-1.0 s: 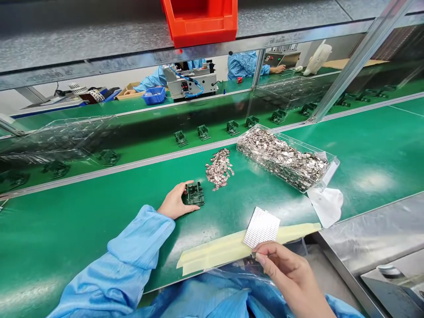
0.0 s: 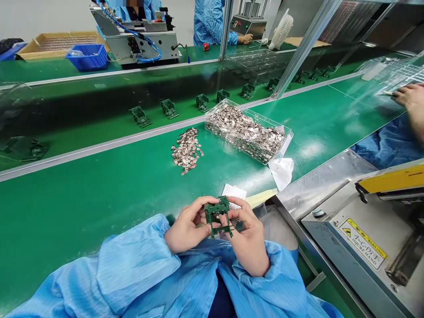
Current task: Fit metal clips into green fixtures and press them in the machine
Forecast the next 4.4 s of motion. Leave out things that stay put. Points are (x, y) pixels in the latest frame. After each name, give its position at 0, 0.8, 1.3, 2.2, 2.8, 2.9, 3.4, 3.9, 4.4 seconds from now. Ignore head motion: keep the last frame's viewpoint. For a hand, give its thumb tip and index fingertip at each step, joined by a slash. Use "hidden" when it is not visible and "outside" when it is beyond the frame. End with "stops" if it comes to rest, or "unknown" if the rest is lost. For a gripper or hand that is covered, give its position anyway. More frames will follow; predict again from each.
green plastic fixture: (218, 216) (217, 217) (225, 229) (244, 195) (240, 194) (240, 196) (244, 198) (252, 214) hidden
ribbed silver sheet of small metal pieces: (233, 195) (233, 195) (233, 195) (230, 219) (230, 212) stops
left hand: (219, 224)/(218, 204) (218, 218)/(215, 205) (225, 229)/(224, 214) (247, 200)/(243, 187) (239, 198)/(237, 185) (239, 199)/(238, 185) (239, 201)/(240, 190) (247, 214)/(247, 199) outside
right hand: (223, 215)/(222, 222) (222, 217)/(223, 222) (228, 226)/(233, 234) (236, 224)/(229, 235) (255, 218)/(250, 216) (256, 211)/(251, 207) (244, 198)/(243, 204) (254, 232)/(263, 197) unknown

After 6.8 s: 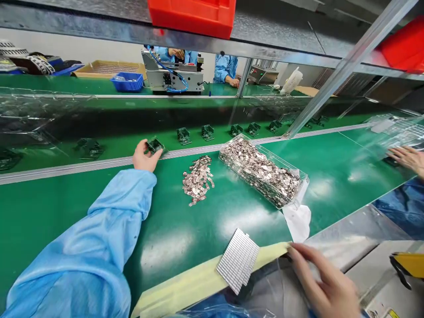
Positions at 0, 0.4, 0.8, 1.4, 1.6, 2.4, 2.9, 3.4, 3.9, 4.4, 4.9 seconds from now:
green plastic fixture: (155, 147) (157, 138) (168, 137) stops
green plastic fixture: (88, 148) (88, 148) (88, 145) (123, 181) (136, 193) (220, 240) (243, 271) (242, 273) (243, 282) (256, 262) (267, 255)
ribbed silver sheet of small metal pieces: (238, 260) (238, 260) (238, 260) (238, 260) (238, 260) (238, 260) (238, 260) (238, 260) (238, 260) (238, 260) (243, 280)
small metal clip: hidden hidden hidden hidden (227, 193) (256, 261) (244, 273) hidden hidden hidden hidden
left hand: (161, 151)/(148, 139) (159, 141)/(150, 130) (108, 148)/(74, 138) (130, 181)/(117, 172) (142, 204)/(126, 186) (223, 255)/(210, 220) (244, 283)/(240, 250) (234, 270)/(233, 250) (235, 276)/(237, 258) (252, 259)/(238, 235) (259, 254)/(256, 234)
right hand: (291, 252)/(286, 243) (213, 183)/(215, 181) (217, 181)/(216, 181) (225, 187)/(223, 189) (226, 194)/(229, 195) (266, 266)/(260, 267) (246, 272)/(244, 277) (244, 271)/(244, 274) (243, 278)/(251, 285) (274, 289)/(263, 288) (244, 282)/(236, 295)

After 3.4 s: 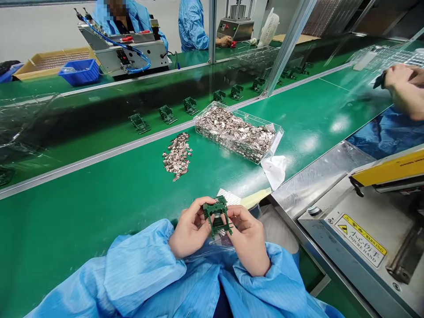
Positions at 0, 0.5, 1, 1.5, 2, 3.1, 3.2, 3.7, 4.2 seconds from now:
green plastic fixture: (217, 216) (217, 222) (220, 202) (237, 198) (234, 197) (234, 201) (234, 201) (245, 214) hidden
ribbed silver sheet of small metal pieces: (229, 199) (229, 199) (229, 199) (225, 223) stops
left hand: (214, 218)/(214, 204) (215, 221)/(216, 209) (226, 205)/(216, 191) (237, 201)/(234, 188) (234, 199)/(232, 187) (228, 204)/(229, 190) (227, 203)/(229, 190) (242, 215)/(241, 198) outside
right hand: (222, 216)/(222, 219) (219, 221)/(228, 224) (249, 223)/(243, 226) (229, 226)/(224, 237) (226, 233)/(227, 245) (234, 199)/(236, 207) (235, 199)/(239, 202) (258, 234)/(275, 200) unknown

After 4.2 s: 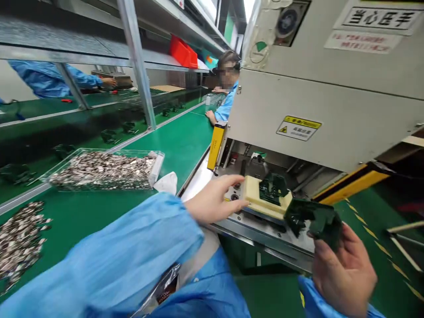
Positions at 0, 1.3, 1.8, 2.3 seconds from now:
green plastic fixture: (273, 187) (197, 222) (182, 222) outside
green plastic fixture: (315, 223) (275, 187) hidden hidden
left hand: (248, 207)/(247, 179) (194, 243)/(204, 214) (185, 237)/(195, 208) outside

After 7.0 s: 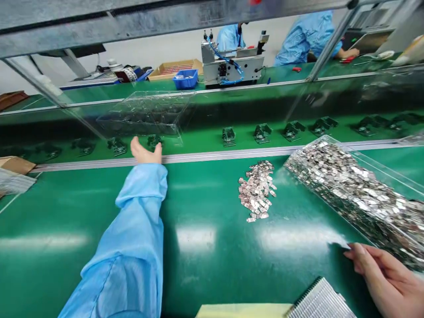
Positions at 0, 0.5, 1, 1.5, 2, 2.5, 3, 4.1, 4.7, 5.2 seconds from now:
green plastic fixture: (154, 142) (184, 171) (202, 204) (295, 282) outside outside outside outside outside outside
ribbed silver sheet of small metal pieces: (321, 303) (321, 303) (321, 303) (321, 303) (321, 303) (321, 303) (321, 303) (321, 303) outside outside
small metal clip: hidden hidden (283, 208) outside outside hidden hidden hidden hidden hidden
left hand: (161, 143)/(147, 135) (183, 172)/(172, 164) (205, 220)/(204, 184) outside/(288, 261) outside outside outside outside/(340, 305) outside/(366, 305) outside/(355, 303)
right hand: (350, 245)/(344, 244) (281, 198)/(278, 197) (284, 207)/(288, 212) outside outside outside outside outside outside outside

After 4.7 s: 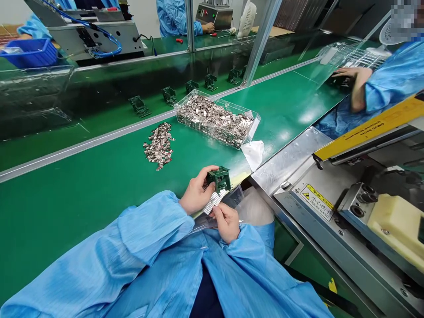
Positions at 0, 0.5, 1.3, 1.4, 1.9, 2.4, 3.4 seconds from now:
green plastic fixture: hidden hidden hidden hidden outside outside (304, 220)
green plastic fixture: (219, 179) (212, 181) (219, 189) (218, 188) (327, 269) outside outside
left hand: (216, 184)/(218, 169) (214, 182)/(210, 170) (215, 192)/(217, 178) (214, 191)/(216, 177) (247, 245)/(274, 215) outside (280, 231)/(293, 209)
right hand: (214, 206)/(211, 218) (224, 206)/(222, 208) (218, 187)/(222, 194) (221, 189)/(226, 190) outside/(331, 241) outside unknown

